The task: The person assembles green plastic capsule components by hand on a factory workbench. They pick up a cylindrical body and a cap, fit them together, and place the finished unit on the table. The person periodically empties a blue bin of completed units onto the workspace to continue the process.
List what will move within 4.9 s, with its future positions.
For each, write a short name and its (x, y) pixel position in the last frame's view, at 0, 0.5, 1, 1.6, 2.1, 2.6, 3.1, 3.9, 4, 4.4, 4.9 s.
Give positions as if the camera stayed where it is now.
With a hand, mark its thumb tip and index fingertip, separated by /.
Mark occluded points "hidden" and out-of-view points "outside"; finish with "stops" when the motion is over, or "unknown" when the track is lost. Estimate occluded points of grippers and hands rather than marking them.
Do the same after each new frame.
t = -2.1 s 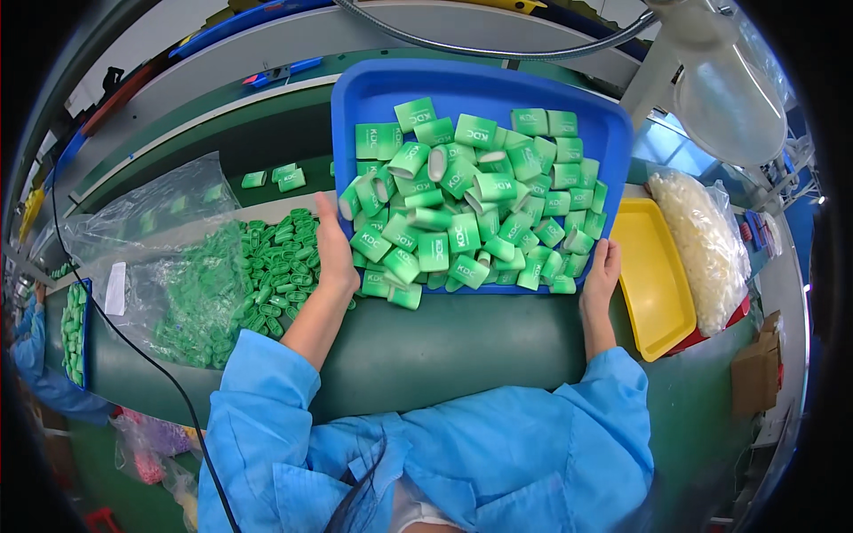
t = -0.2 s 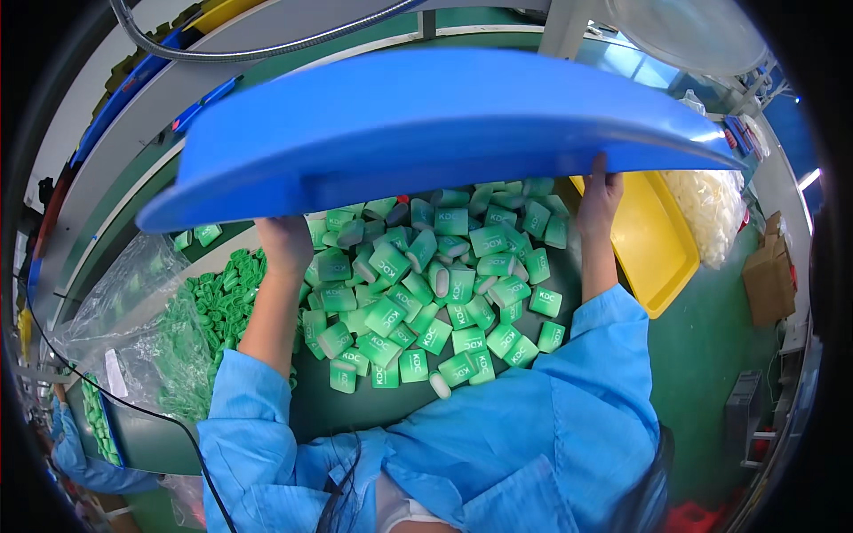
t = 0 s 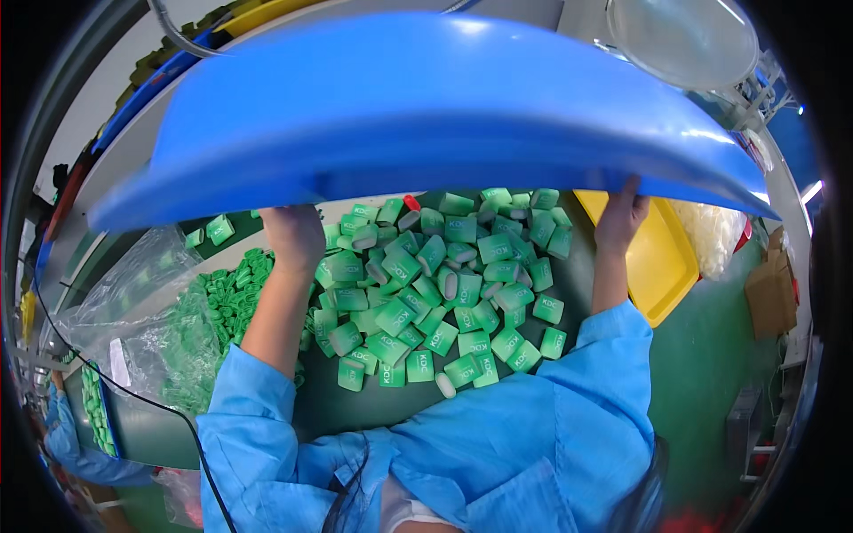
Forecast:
blue plastic tray: (433, 120) (578, 239) (472, 270) (425, 280) (364, 292) (403, 81) (389, 59) stops
yellow plastic tray: (650, 253) (650, 246) (650, 242) (494, 286) (348, 296) (361, 75) (367, 55) stops
left hand: (265, 182)/(289, 172) (497, 295)/(486, 221) (312, 294)/(330, 272) (259, 315)/(285, 290) (185, 332)/(217, 300) (204, 351)/(216, 319) (190, 374)/(221, 344) (422, 380)/(432, 331) (430, 366)/(437, 317) (291, 304)/(288, 289) (285, 252)/(281, 246)
right hand: (633, 177)/(635, 161) (700, 311)/(678, 297) (670, 297)/(666, 296) (663, 295)/(646, 287) (554, 281)/(526, 271) (418, 78)/(415, 79) (388, 63)/(388, 60) (478, 369)/(478, 309) (478, 358)/(475, 297) (347, 295)/(319, 281) (324, 257)/(317, 241)

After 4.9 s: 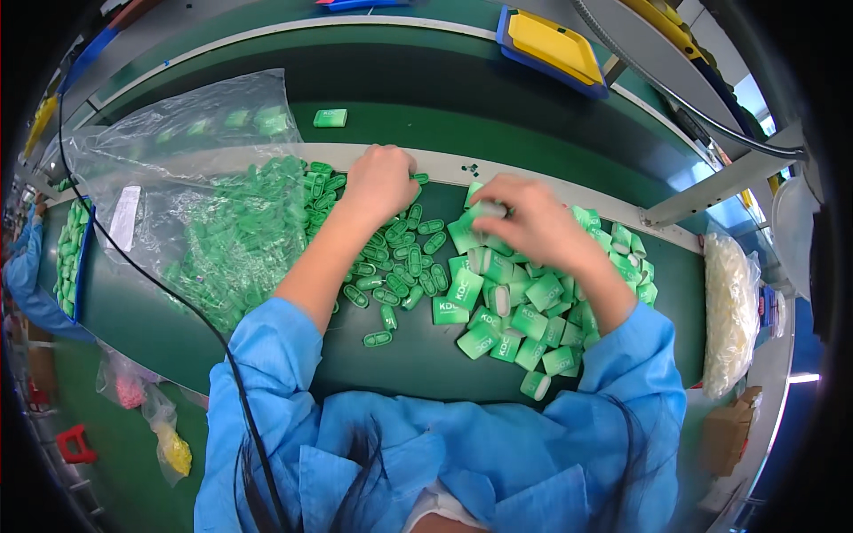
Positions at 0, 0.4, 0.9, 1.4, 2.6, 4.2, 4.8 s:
green KDC capsule body: (485, 203) (454, 161) (462, 174) (454, 173) (461, 180) (443, 152) (402, 130)
green oval cap: hidden hidden hidden (424, 160) (445, 177) (429, 153) hidden
left hand: (406, 184)/(402, 175) (420, 190)/(420, 179) (430, 212)/(433, 195) (427, 170)/(433, 155) (442, 192)/(444, 169) (428, 176)/(421, 140) (423, 178)/(414, 167)
right hand: (479, 222)/(477, 200) (455, 168)/(458, 153) (466, 181)/(466, 166) (457, 180)/(460, 164) (467, 194)/(467, 173) (449, 166)/(453, 148) (473, 159)/(483, 143)

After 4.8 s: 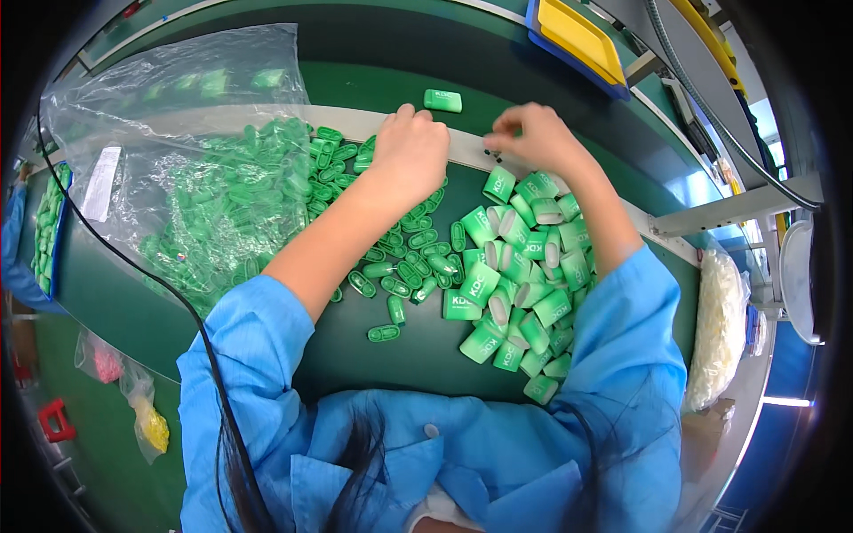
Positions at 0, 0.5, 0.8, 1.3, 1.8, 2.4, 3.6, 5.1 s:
green KDC capsule body: (500, 184) (477, 148) (480, 154) (485, 168) (476, 166) (479, 113) (390, 108) (390, 108)
green KDC capsule body: hidden hidden hidden hidden hidden hidden (466, 180) (483, 203)
green oval cap: hidden (440, 153) (447, 155) (458, 162) (454, 161) hidden hidden hidden
green oval cap: hidden hidden hidden hidden hidden hidden (448, 167) (456, 184)
left hand: (436, 156)/(428, 143) (449, 158)/(453, 156) (458, 167)/(461, 151) (459, 180)/(457, 159) (464, 187)/(454, 148) (426, 125)/(427, 83) (448, 176)/(454, 177) (455, 198)/(454, 183)
right hand: (491, 141)/(502, 126) (479, 153)/(481, 127) (486, 159)/(488, 136) (488, 173)/(487, 152) (485, 181)/(491, 158) (487, 110)/(489, 110) (483, 177)/(479, 159) (479, 203)/(471, 195)

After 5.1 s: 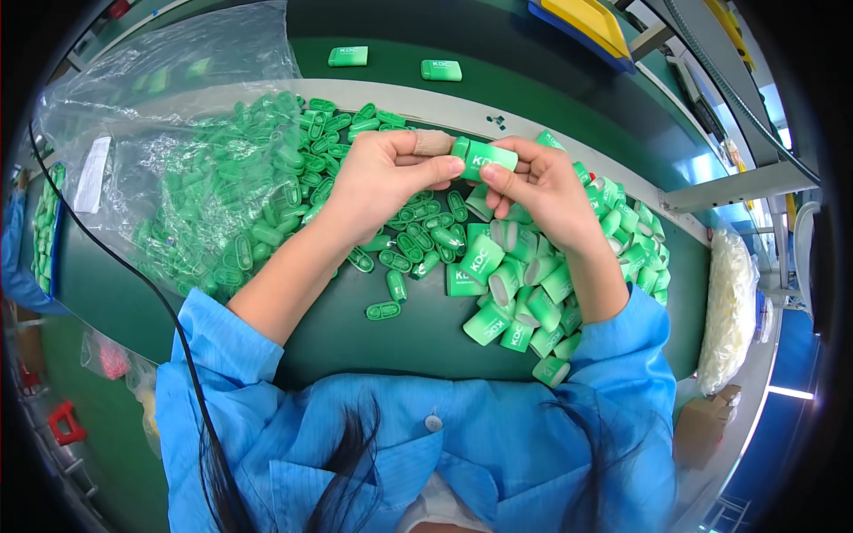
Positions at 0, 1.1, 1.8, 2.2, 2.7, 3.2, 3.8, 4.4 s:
green KDC capsule body: (489, 161) (454, 117) (461, 78) stops
green KDC capsule body: hidden hidden (511, 206) (517, 215) (496, 154) (504, 170) (503, 173) (487, 169)
green oval cap: (460, 151) (447, 116) hidden hidden hidden hidden hidden hidden
green oval cap: hidden hidden (429, 117) (453, 145) (463, 140) (475, 161) (476, 166) hidden
left hand: (459, 165)/(458, 150) (444, 141)/(445, 114) (434, 132)/(432, 109) (457, 149)/(465, 132) (461, 157)/(462, 144) (464, 179)/(463, 157) (470, 184)/(465, 159) (460, 181)/(464, 140)
right hand: (485, 170)/(477, 163) (467, 129)/(469, 130) (511, 205)/(503, 169) (521, 225)/(511, 192) (493, 167)/(488, 136) (497, 187)/(493, 153) (499, 189)/(497, 156) (491, 189)/(499, 152)

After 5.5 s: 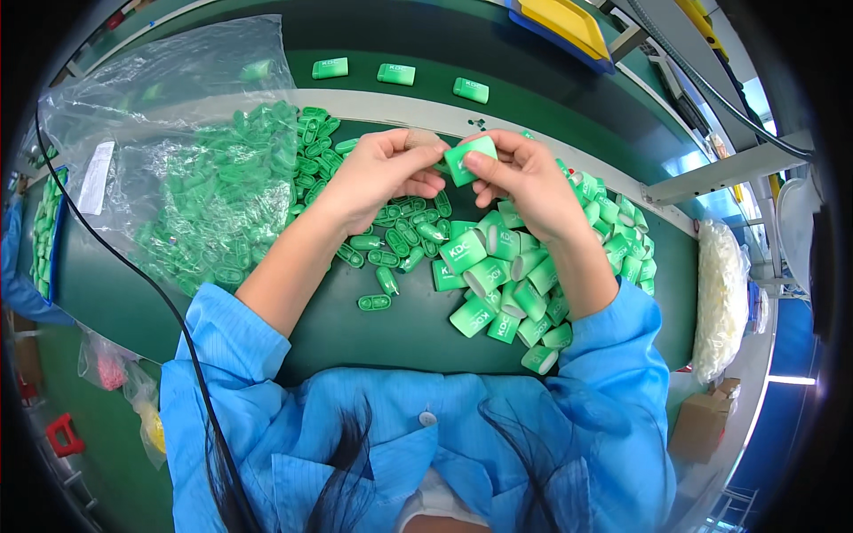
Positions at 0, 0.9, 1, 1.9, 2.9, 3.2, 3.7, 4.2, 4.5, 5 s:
green KDC capsule body: (471, 160) (477, 161) (482, 159) (474, 145) (464, 89) stops
green KDC capsule body: hidden hidden hidden hidden (505, 144) (505, 146) (491, 151) (482, 163) (479, 157) (464, 158)
green oval cap: (441, 167) (449, 151) (454, 152) (457, 144) hidden hidden hidden hidden hidden hidden
green oval cap: hidden hidden hidden hidden (435, 150) (447, 162) (446, 151) (455, 158) (458, 152) hidden
left hand: (442, 150)/(447, 153) (450, 164)/(452, 142) (452, 167)/(452, 145) (443, 164)/(445, 124) (432, 164)/(433, 140) (445, 177)/(439, 150) (446, 159)/(452, 144) (451, 172)/(453, 148) (455, 168)/(457, 142) (453, 190)/(442, 132)
right hand: (474, 158)/(463, 155) (474, 170)/(475, 148) (476, 172)/(476, 149) (474, 156)/(478, 134) (503, 198)/(497, 162) (500, 201)/(494, 167) (489, 158)/(488, 139) (480, 179)/(479, 147) (482, 176)/(483, 148) (470, 170)/(483, 149)

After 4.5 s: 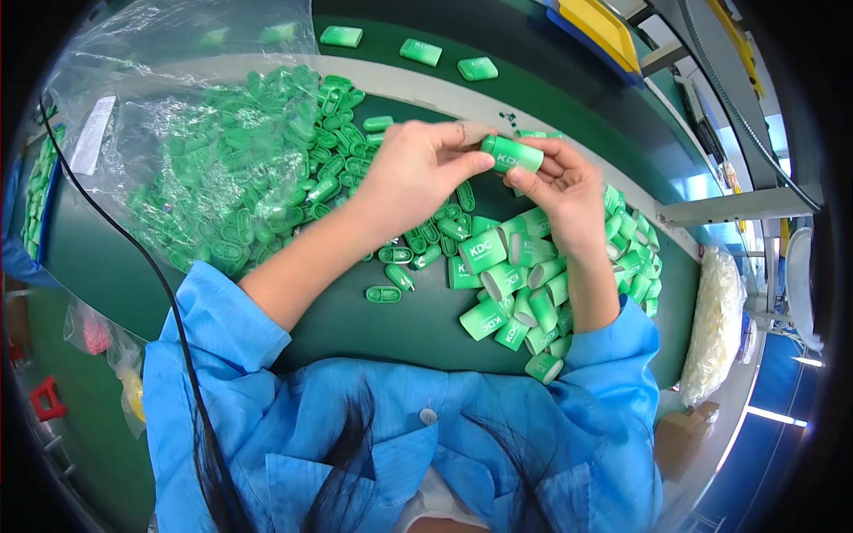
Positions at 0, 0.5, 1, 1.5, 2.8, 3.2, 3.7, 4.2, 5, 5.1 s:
green KDC capsule body: (514, 155) (496, 155) (500, 116) (466, 65) stops
green KDC capsule body: (520, 182) (520, 182) (520, 182) (520, 182) (506, 155) (503, 157) (517, 94) (512, 89) stops
green KDC capsule body: hidden hidden hidden (532, 142) (532, 142) (532, 142) (532, 142) (533, 145) (514, 157) (508, 159)
left hand: (485, 162)/(488, 135) (480, 185)/(477, 122) (444, 137)/(453, 102) (376, 120)/(379, 113) (476, 159)/(482, 140) (473, 170)/(478, 135) (438, 117)/(443, 91) (453, 138)/(451, 125) (475, 141)/(481, 132) (477, 142)/(482, 131)
right hand: (510, 174)/(514, 144) (500, 166)/(517, 146) (507, 113)/(505, 105) (531, 115)/(543, 110) (509, 169)/(507, 145) (503, 173)/(506, 147) (518, 104)/(520, 99) (539, 140)/(536, 113) (512, 166)/(511, 143) (511, 166)/(510, 145)

